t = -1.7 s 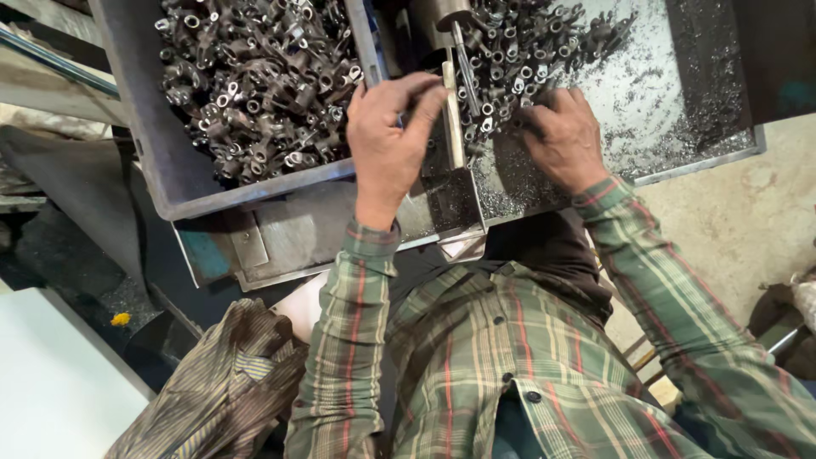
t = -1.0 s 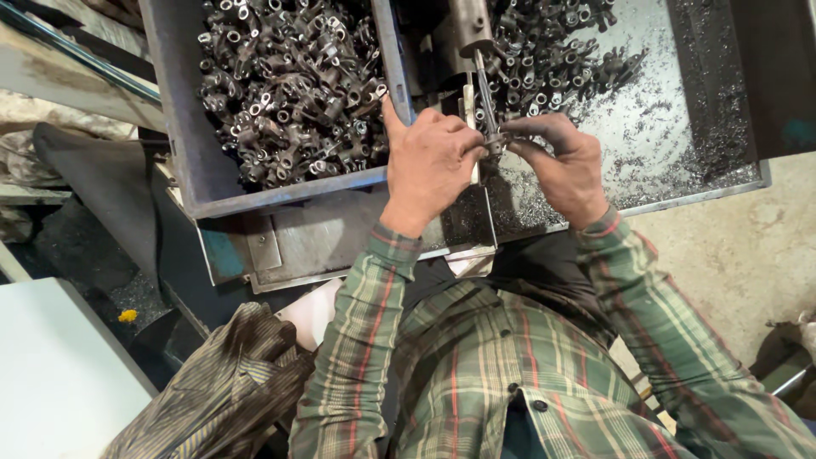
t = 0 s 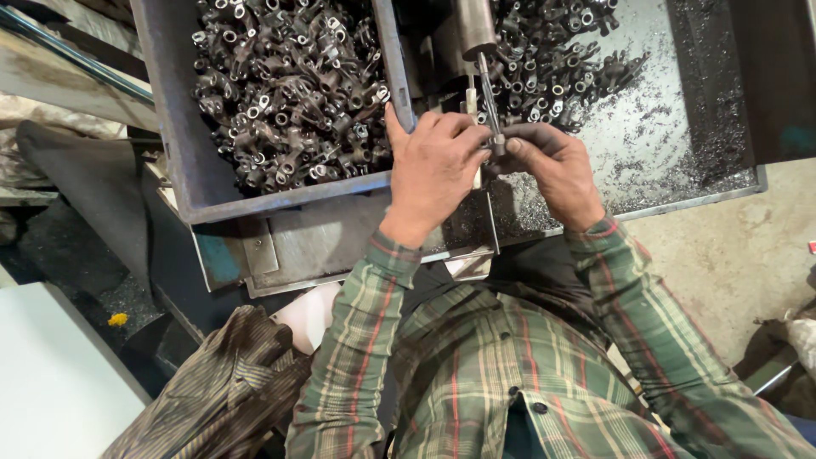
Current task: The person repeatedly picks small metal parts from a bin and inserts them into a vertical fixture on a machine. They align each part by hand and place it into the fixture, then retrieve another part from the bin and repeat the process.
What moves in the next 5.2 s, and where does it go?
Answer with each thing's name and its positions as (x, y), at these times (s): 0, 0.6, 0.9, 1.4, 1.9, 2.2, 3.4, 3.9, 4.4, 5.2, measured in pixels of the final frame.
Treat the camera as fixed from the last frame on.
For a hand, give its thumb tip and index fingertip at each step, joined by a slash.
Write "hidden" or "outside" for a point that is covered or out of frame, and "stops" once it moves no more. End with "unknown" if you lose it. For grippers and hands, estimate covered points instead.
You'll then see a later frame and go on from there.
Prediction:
small metal rocker arm: (497, 145) (494, 136) (492, 132) (489, 128) (449, 127) hidden hidden hidden hidden hidden
heap of small metal parts: hidden hidden hidden hidden outside outside hidden hidden (571, 87) (578, 148)
left hand: (486, 154)/(486, 135) (465, 140)/(472, 127) (467, 135)/(475, 117) (464, 140)/(471, 112) (447, 137)/(440, 124) (368, 111)/(320, 81) (345, 146)/(319, 132) (343, 134)/(319, 123) (335, 128)/(316, 119) (354, 108)/(328, 94)
right hand: (514, 144)/(504, 131) (510, 123)/(504, 121) (510, 119)/(501, 117) (507, 113)/(501, 112) (529, 138)/(518, 138) outside unknown

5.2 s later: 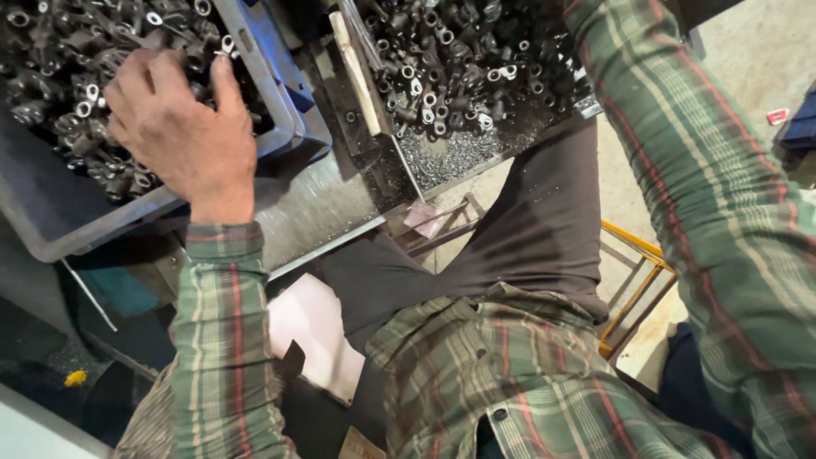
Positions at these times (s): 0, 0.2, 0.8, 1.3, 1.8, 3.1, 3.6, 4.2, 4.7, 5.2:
heap of small metal parts: (491, 57) (494, 49) (501, 25) (501, 25) (501, 25) hidden outside stops
small metal rocker arm: hidden hidden hidden hidden hidden hidden hidden (615, 166) (399, 89) (409, 92)
left hand: (224, 75)/(184, 64) (226, 77)/(183, 64) (235, 93)/(185, 70) (230, 131)/(190, 103) (224, 127)/(184, 96) (220, 59)/(176, 51) unknown

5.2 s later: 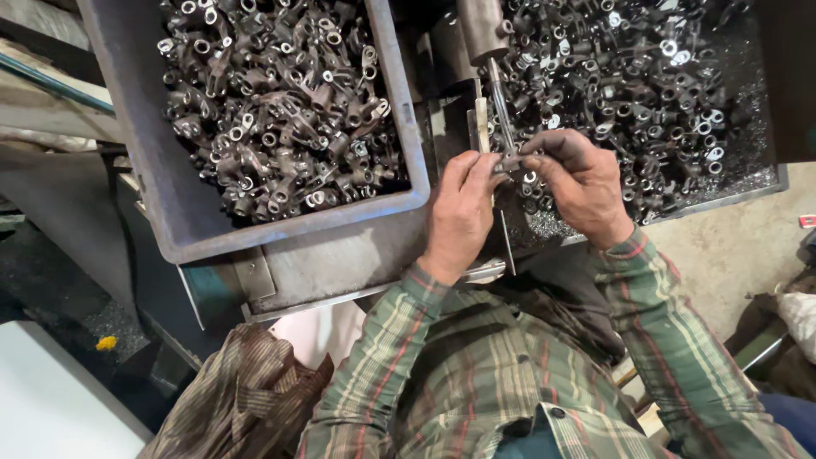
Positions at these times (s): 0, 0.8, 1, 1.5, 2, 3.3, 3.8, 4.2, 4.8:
small metal rocker arm: (511, 163) (458, 114) (444, 113) (443, 121) (315, 173) hidden hidden hidden hidden
small metal rocker arm: hidden hidden hidden hidden hidden (492, 130) (488, 124) (486, 119) (361, 167)
left hand: (492, 179)/(494, 154) (440, 133)/(445, 108) (433, 135)/(434, 114) (436, 134)/(430, 121) (302, 189)/(323, 182) (472, 149)/(473, 131) (466, 136)/(469, 117) (469, 129)/(469, 114) (373, 202)/(382, 191)
right hand: (532, 158)/(528, 148) (474, 106)/(469, 96) (462, 113)/(457, 99) (465, 119)/(460, 105) (603, 159)/(611, 141) (516, 135)/(514, 112) (513, 123)/(511, 102) (508, 117)/(509, 96) (525, 125)/(536, 105)

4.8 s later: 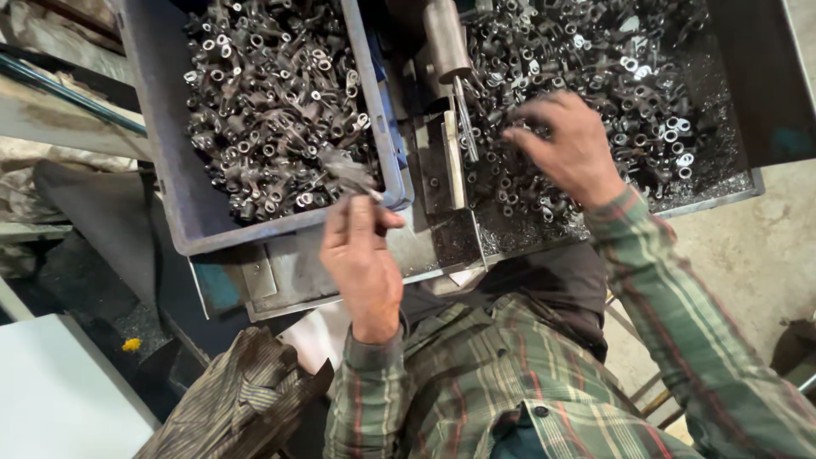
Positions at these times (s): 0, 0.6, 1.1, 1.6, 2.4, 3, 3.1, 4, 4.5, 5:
small metal rocker arm: hidden (501, 161) (483, 169) (478, 158) (478, 151) (477, 150) (478, 157) hidden hidden hidden
left hand: (360, 206)/(368, 196) (478, 214)/(458, 186) (465, 186)/(463, 163) (458, 174)/(459, 149) (457, 169)/(459, 145) (458, 168)/(459, 144) (464, 171)/(460, 151) (448, 201)/(443, 185) (466, 163)/(462, 147) (460, 155)/(460, 135)
right hand: (506, 139)/(517, 121) (520, 147)/(516, 138) (502, 164)/(500, 154) (497, 140)/(489, 138) (502, 129)/(493, 131) (502, 132)/(496, 137) (502, 142)/(496, 146) (521, 172)/(516, 151) (502, 151)/(498, 125) (493, 133)/(491, 120)

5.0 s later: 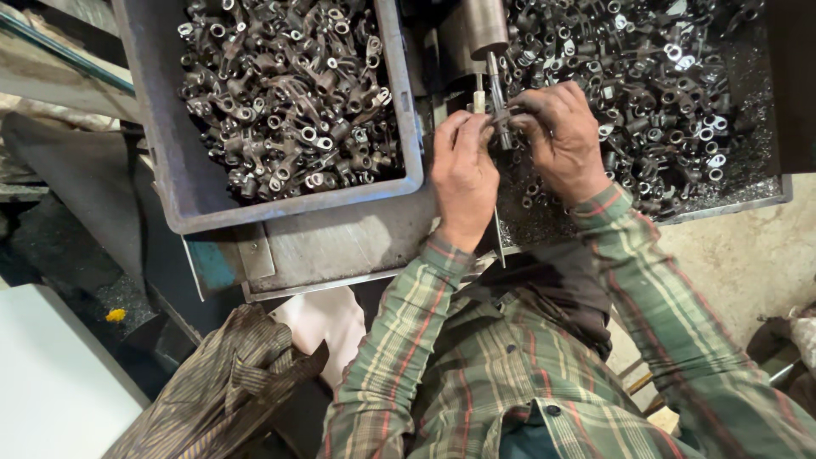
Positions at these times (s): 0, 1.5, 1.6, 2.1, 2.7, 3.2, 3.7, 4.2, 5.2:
small metal rocker arm: hidden (538, 159) (517, 165) (503, 146) (499, 109) (493, 102) (466, 193) hidden hidden
left hand: (480, 138)/(484, 117) (496, 183)/(492, 163) (502, 178)/(498, 157) (486, 160)/(485, 143) (477, 128)/(478, 106) (475, 121)/(474, 105) (446, 207)/(448, 191) (462, 189)/(462, 173) (486, 155)/(481, 138)
right hand: (518, 117)/(518, 102) (569, 160)/(572, 149) (541, 168)/(541, 153) (522, 153)/(524, 132) (521, 110)/(522, 85) (513, 105)/(515, 83) (562, 154)/(573, 127) (609, 80)/(610, 77) (523, 144)/(527, 127)

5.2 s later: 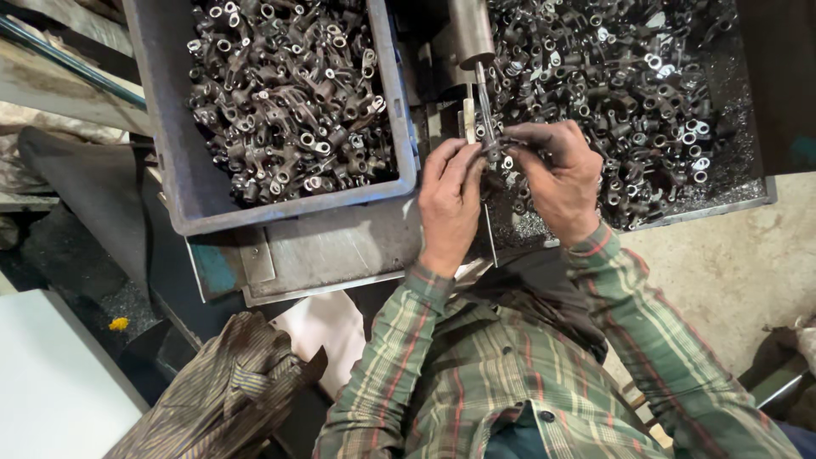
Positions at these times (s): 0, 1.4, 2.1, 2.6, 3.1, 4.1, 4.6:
small metal rocker arm: hidden hidden hidden (514, 182) (495, 152) (489, 130) (490, 124)
left hand: (478, 161)/(473, 145) (467, 152)/(465, 138) (431, 198)/(439, 184) (495, 200)/(496, 182) (480, 162)/(476, 148) (467, 146)/(472, 128) (470, 136)/(468, 123)
right hand: (513, 150)/(516, 133) (506, 142)/(508, 122) (535, 163)/(552, 136) (537, 183)/(534, 160) (515, 152)/(515, 130) (512, 128)/(512, 107) (512, 121)/(509, 100)

